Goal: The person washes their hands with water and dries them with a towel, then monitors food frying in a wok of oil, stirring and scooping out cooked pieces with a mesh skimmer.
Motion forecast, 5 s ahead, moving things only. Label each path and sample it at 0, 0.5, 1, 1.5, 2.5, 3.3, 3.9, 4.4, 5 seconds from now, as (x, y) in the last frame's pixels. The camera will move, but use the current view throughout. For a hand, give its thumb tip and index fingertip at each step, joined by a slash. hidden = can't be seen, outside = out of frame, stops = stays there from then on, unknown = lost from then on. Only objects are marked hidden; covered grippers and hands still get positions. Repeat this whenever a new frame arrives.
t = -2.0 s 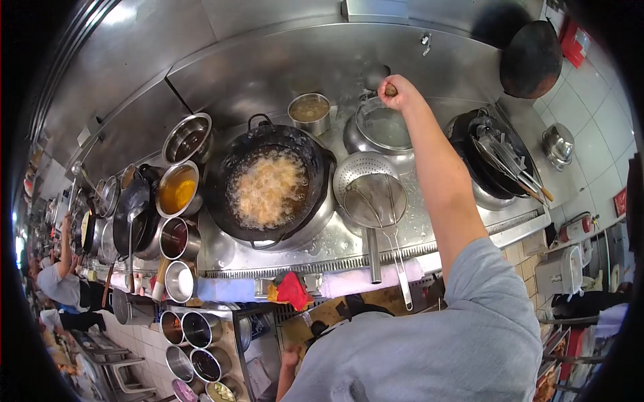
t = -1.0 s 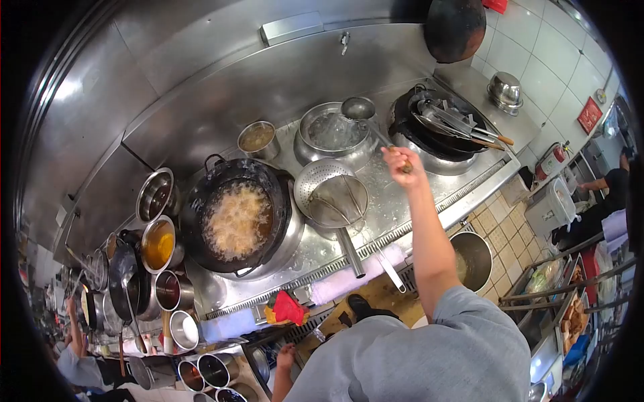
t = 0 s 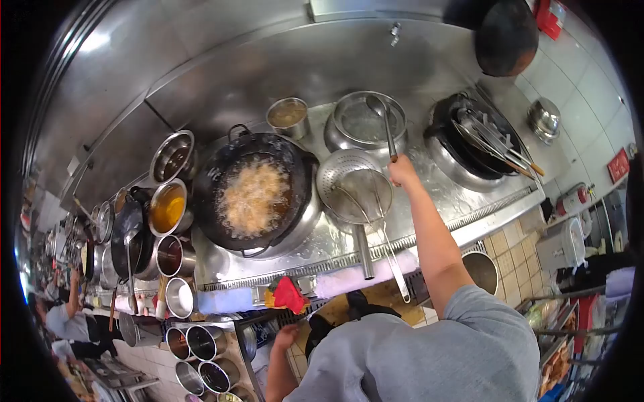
steel ladle with wooden handle: (376, 106) (338, 86) (358, 115) (296, 116) (346, 133) (230, 101) (288, 113) (359, 144) (204, 299)
left hand: (294, 329)/(296, 326) (279, 347)/(284, 348) (276, 337)/(280, 336) (276, 344)/(280, 343) (283, 344)/(283, 341) (276, 357)/(279, 354) (270, 348)/(275, 346) (301, 368)/(301, 364) (248, 353)/(264, 347)
right hand: (389, 161)/(390, 163) (342, 77)/(345, 79) (367, 148)/(368, 149) (291, 100)/(296, 102) (362, 142)/(366, 143) (226, 99)/(229, 100) (315, 174)/(315, 163) (399, 275)/(406, 251) (260, 354)/(256, 337)

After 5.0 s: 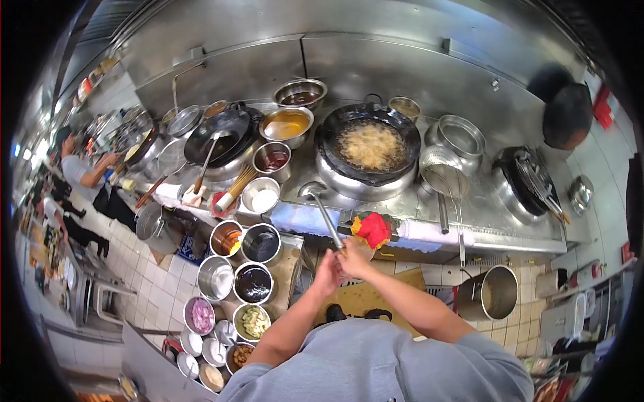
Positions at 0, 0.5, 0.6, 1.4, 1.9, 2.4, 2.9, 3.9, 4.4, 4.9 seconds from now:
left hand: (332, 252)/(346, 255) (291, 274)/(285, 253) (291, 276)/(288, 253) (382, 185)/(378, 185) (376, 181)/(376, 169) (380, 176)/(380, 175) (376, 175)/(382, 171) (399, 209)/(395, 186) (433, 273)/(432, 257) (340, 348)/(338, 343)
right hand: (341, 258)/(344, 242) (400, 330)/(399, 327) (415, 345)/(415, 344) (422, 362)/(422, 356) (410, 369)/(407, 370) (420, 337)/(418, 338) (413, 355)/(411, 355) (434, 298)/(434, 296) (410, 250)/(400, 251) (429, 293)/(430, 301)

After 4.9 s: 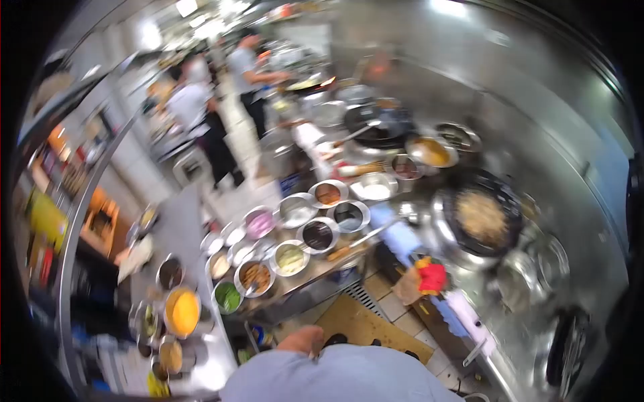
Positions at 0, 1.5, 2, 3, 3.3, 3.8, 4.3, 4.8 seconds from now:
left hand: (322, 339)/(325, 336) (303, 355)/(307, 353) (314, 353)/(315, 352) stops
right hand: (421, 364)/(416, 371) outside outside stops

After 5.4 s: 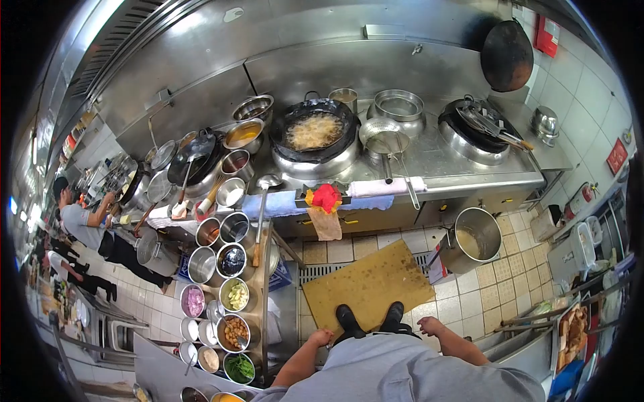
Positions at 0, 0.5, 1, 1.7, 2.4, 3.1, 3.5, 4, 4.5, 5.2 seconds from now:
wire mesh skimmer: (387, 143) (387, 143) (387, 143) (387, 143) (387, 143) (384, 126) (338, 98) (333, 120) (313, 130) (318, 126)
left hand: (330, 333)/(333, 335) (334, 332)/(332, 332) (333, 338)/(329, 341) (331, 340)/(328, 344) (306, 264)/(306, 265) (299, 270)/(300, 269) (299, 231)/(301, 233) (293, 261)/(294, 263) stops
right hand: (420, 323)/(417, 324) (419, 320)/(416, 322) (419, 321)/(415, 323) (412, 326)/(410, 328) (374, 246)/(373, 247) (414, 156)/(414, 146) (370, 124)/(369, 122) (352, 139)/(353, 141) (333, 148)/(332, 150) (358, 145)/(356, 144)

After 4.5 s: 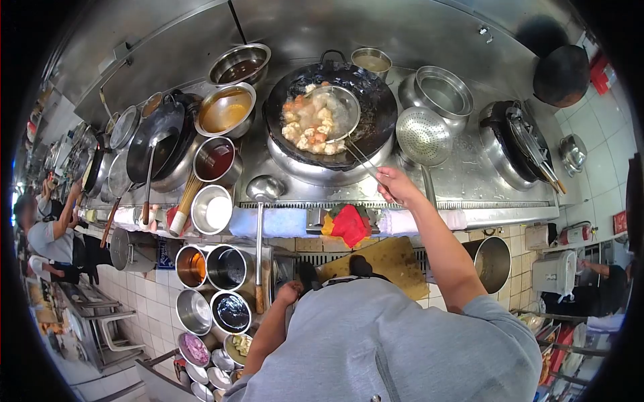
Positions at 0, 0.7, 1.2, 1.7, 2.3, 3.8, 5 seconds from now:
wire mesh skimmer: (332, 113) (345, 115) (358, 101) (327, 125) (330, 104) (370, 100) (328, 113)
right hand: (377, 176)/(373, 173) (427, 197)/(420, 187) (448, 203)/(444, 190) (412, 184)/(410, 172) (409, 171)/(408, 161) (400, 176)/(397, 169) (407, 185)/(402, 175)

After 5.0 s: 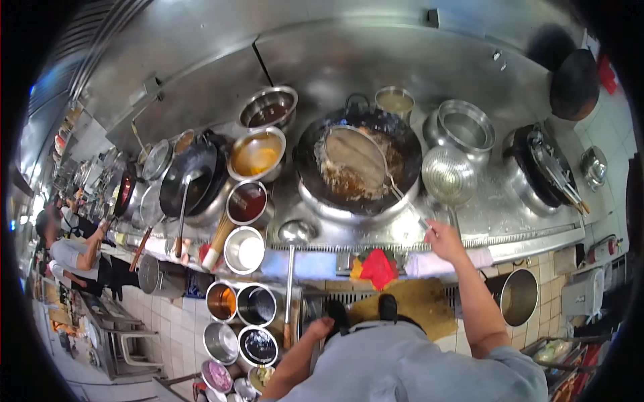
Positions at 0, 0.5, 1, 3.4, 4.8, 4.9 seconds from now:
wire mesh skimmer: (355, 159) (347, 167) (456, 116) (380, 139) (348, 176) (338, 165)
right hand: (431, 231)/(426, 221) (416, 241)/(411, 237) (488, 219)/(488, 212) (416, 203)/(410, 201) (435, 247)/(431, 232) (422, 238)/(419, 224)

